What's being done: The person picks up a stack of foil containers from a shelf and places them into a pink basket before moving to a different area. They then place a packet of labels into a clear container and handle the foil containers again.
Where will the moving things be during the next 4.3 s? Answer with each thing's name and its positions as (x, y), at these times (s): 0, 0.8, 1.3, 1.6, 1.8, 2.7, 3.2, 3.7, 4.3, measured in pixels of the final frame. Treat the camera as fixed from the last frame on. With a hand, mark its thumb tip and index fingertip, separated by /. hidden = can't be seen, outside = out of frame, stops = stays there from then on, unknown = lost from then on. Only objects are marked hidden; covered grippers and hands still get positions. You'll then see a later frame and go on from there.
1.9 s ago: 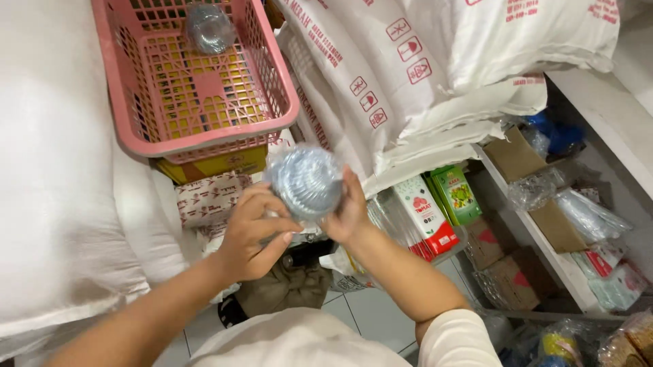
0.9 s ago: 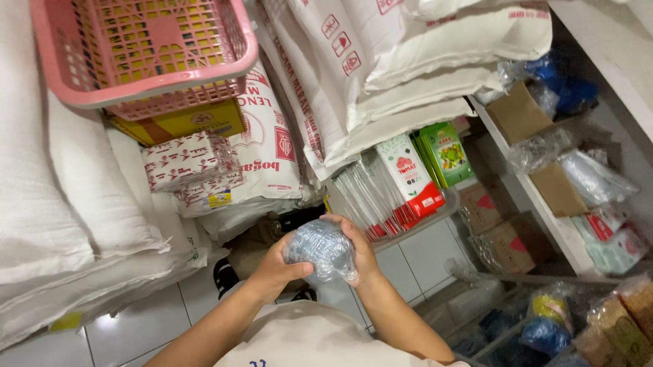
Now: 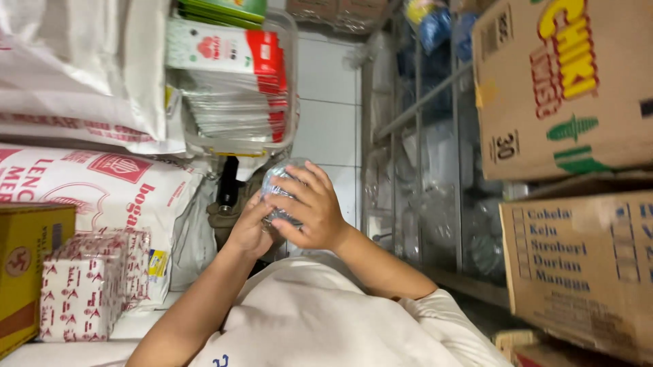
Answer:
plastic-wrapped stack of foil cups: (287, 192) (281, 192) (290, 198) (289, 198) (273, 186) (245, 175) (263, 160) (300, 102) (297, 62)
left hand: (271, 201)/(282, 181) (258, 201)/(271, 176) (280, 215)/(272, 167) (289, 211)/(283, 177) (268, 195)/(263, 166) (227, 175)/(239, 158) (245, 174)/(250, 154) (290, 107)/(281, 93) (267, 78)/(277, 70)
right hand: (278, 223)/(273, 194) (302, 175)/(287, 152) (303, 169)/(288, 167) (287, 164)/(284, 173) (281, 141)/(262, 146) (248, 148)/(240, 121) (303, 130)/(274, 122) (308, 67)/(289, 69) (321, 46)/(292, 15)

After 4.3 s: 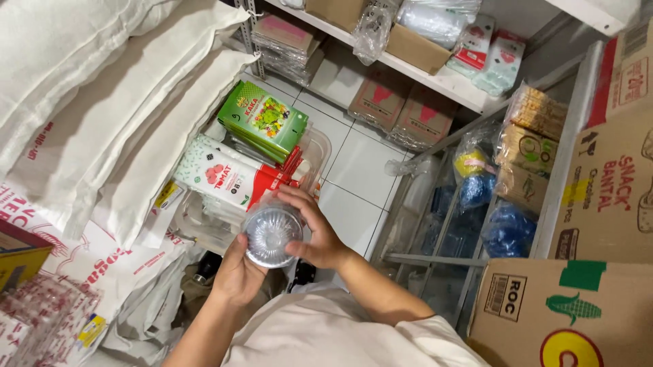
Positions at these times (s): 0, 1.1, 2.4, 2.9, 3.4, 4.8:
plastic-wrapped stack of foil cups: (272, 234) (359, 106) outside outside outside hidden
left hand: (240, 234)/(263, 218) (338, 107)/(347, 108) outside outside unknown
right hand: (286, 249)/(281, 197) (363, 129)/(371, 83) outside outside outside outside

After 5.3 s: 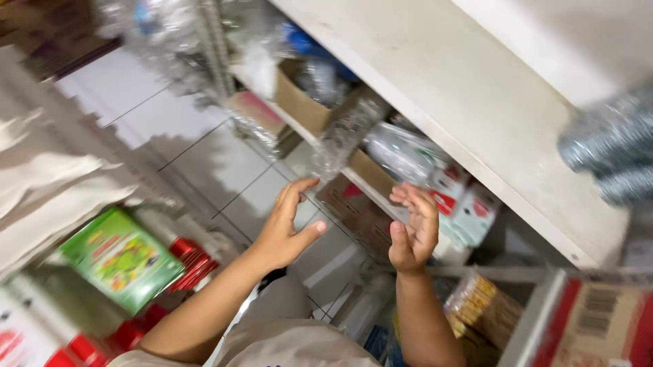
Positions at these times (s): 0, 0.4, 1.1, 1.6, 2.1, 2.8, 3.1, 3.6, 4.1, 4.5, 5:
left hand: (323, 226)/(315, 181) (201, 294)/(184, 256) outside outside outside outside outside outside unknown
right hand: (398, 222)/(411, 192) (276, 242)/(270, 219) outside outside outside outside outside outside outside outside outside

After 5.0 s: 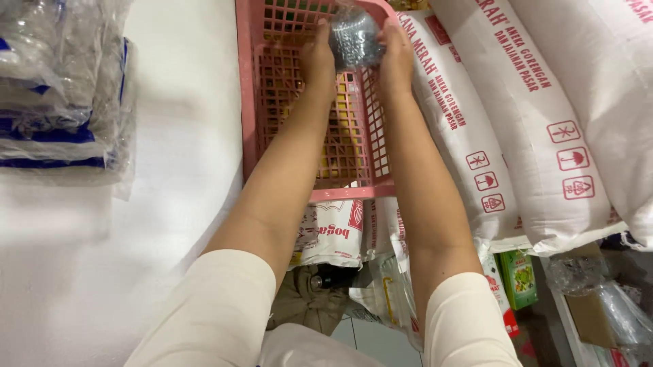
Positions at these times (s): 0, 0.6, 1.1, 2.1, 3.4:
plastic-wrapped stack of foil cups: (355, 40) (508, 296) outside outside outside
left hand: (320, 20)/(334, 27) (534, 264)/(529, 253) outside outside outside
right hand: (393, 22)/(381, 32) (569, 317)/(541, 283) outside outside outside

